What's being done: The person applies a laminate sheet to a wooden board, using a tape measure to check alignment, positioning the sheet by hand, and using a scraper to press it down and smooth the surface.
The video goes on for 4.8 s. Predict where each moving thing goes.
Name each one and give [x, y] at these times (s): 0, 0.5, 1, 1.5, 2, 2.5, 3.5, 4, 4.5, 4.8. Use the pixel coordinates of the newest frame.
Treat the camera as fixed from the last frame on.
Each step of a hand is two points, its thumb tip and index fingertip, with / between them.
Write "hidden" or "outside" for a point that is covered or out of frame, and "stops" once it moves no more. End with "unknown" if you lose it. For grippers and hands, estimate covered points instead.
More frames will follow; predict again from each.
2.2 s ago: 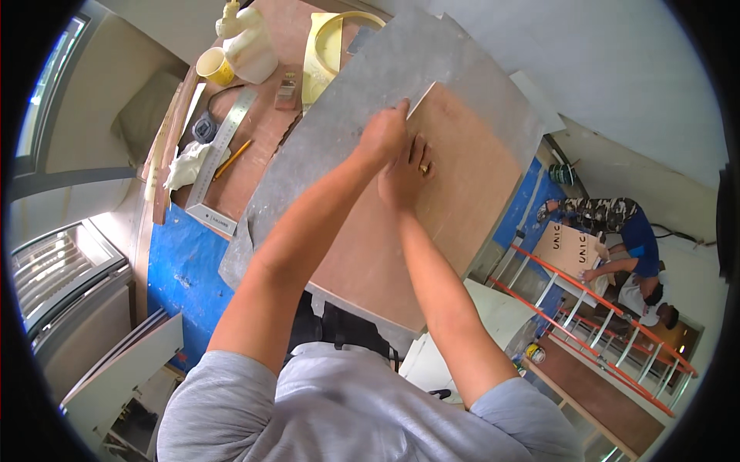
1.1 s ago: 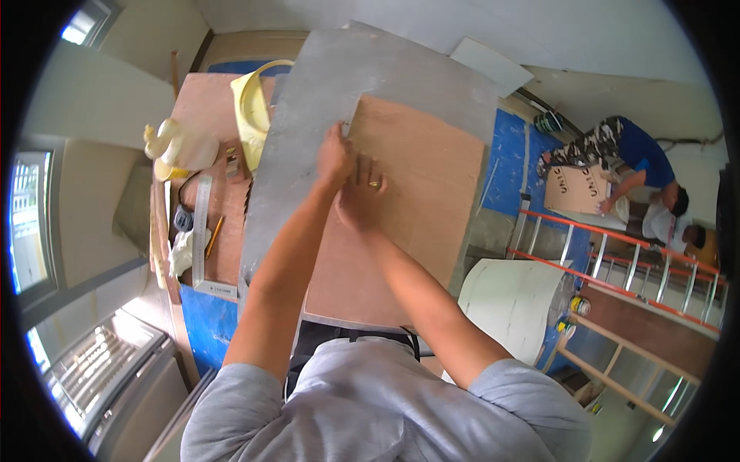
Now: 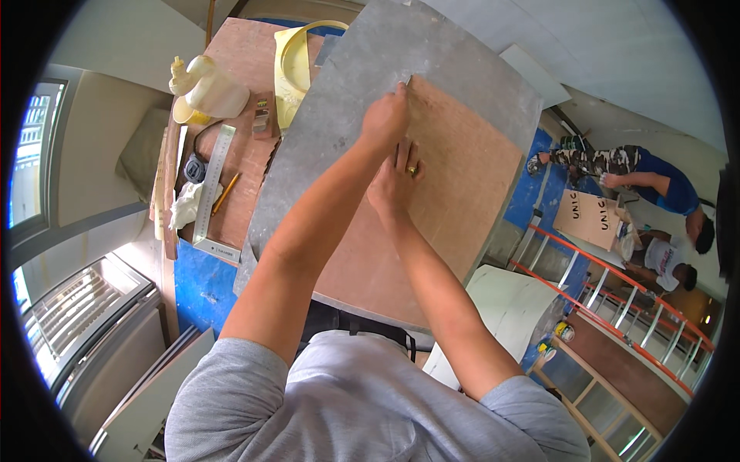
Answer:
utility knife: [407, 85] [408, 82] [411, 83] [408, 85] [405, 92] [402, 97] [393, 114] [390, 120] [383, 132] [380, 137]
left hand: [400, 102]/[398, 85] [403, 101]/[400, 89] [405, 102]/[403, 90] [400, 106]/[398, 95] [396, 119]/[395, 97] [398, 129]/[394, 102] [392, 144]/[385, 120] [392, 145]/[382, 129] [380, 161]/[376, 140] [376, 169]/[373, 146]

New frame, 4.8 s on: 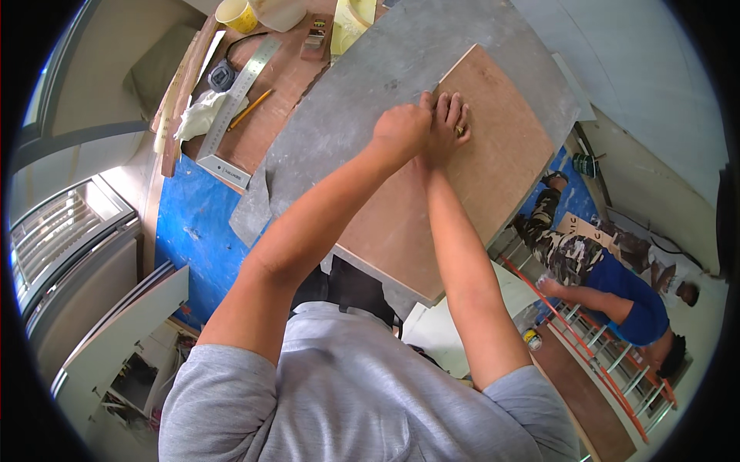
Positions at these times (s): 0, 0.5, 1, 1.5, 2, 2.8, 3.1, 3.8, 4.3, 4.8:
utility knife: [432, 91] [423, 103] [412, 115] [401, 127] [390, 140] [375, 158] [369, 167] [359, 177] stops
left hand: [421, 121]/[422, 98] [405, 138]/[410, 111] [398, 146]/[402, 120] [382, 162]/[392, 130] [366, 181]/[381, 146] [352, 199]/[367, 162] [346, 206]/[361, 171] [337, 210]/[348, 177] stops
right hand: [425, 111]/[444, 94] [431, 110]/[448, 93] [435, 111]/[447, 94] [434, 111]/[447, 93] [435, 110]/[446, 92] [437, 109]/[447, 92] [438, 109]/[448, 91] [436, 107]/[449, 91] [399, 162]/[412, 143] [399, 159]/[412, 139]

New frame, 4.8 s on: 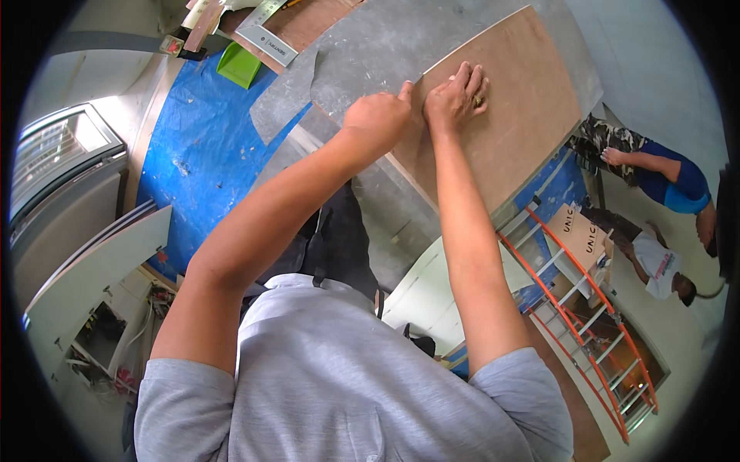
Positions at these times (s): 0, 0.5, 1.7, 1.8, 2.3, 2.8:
utility knife: [415, 82] [410, 88] [381, 109] [378, 113] [364, 126] [354, 133]
left hand: [393, 111]/[406, 83] [385, 117]/[400, 88] [353, 146]/[371, 112] [348, 148]/[366, 115] [334, 164]/[354, 127] [324, 171]/[345, 136]

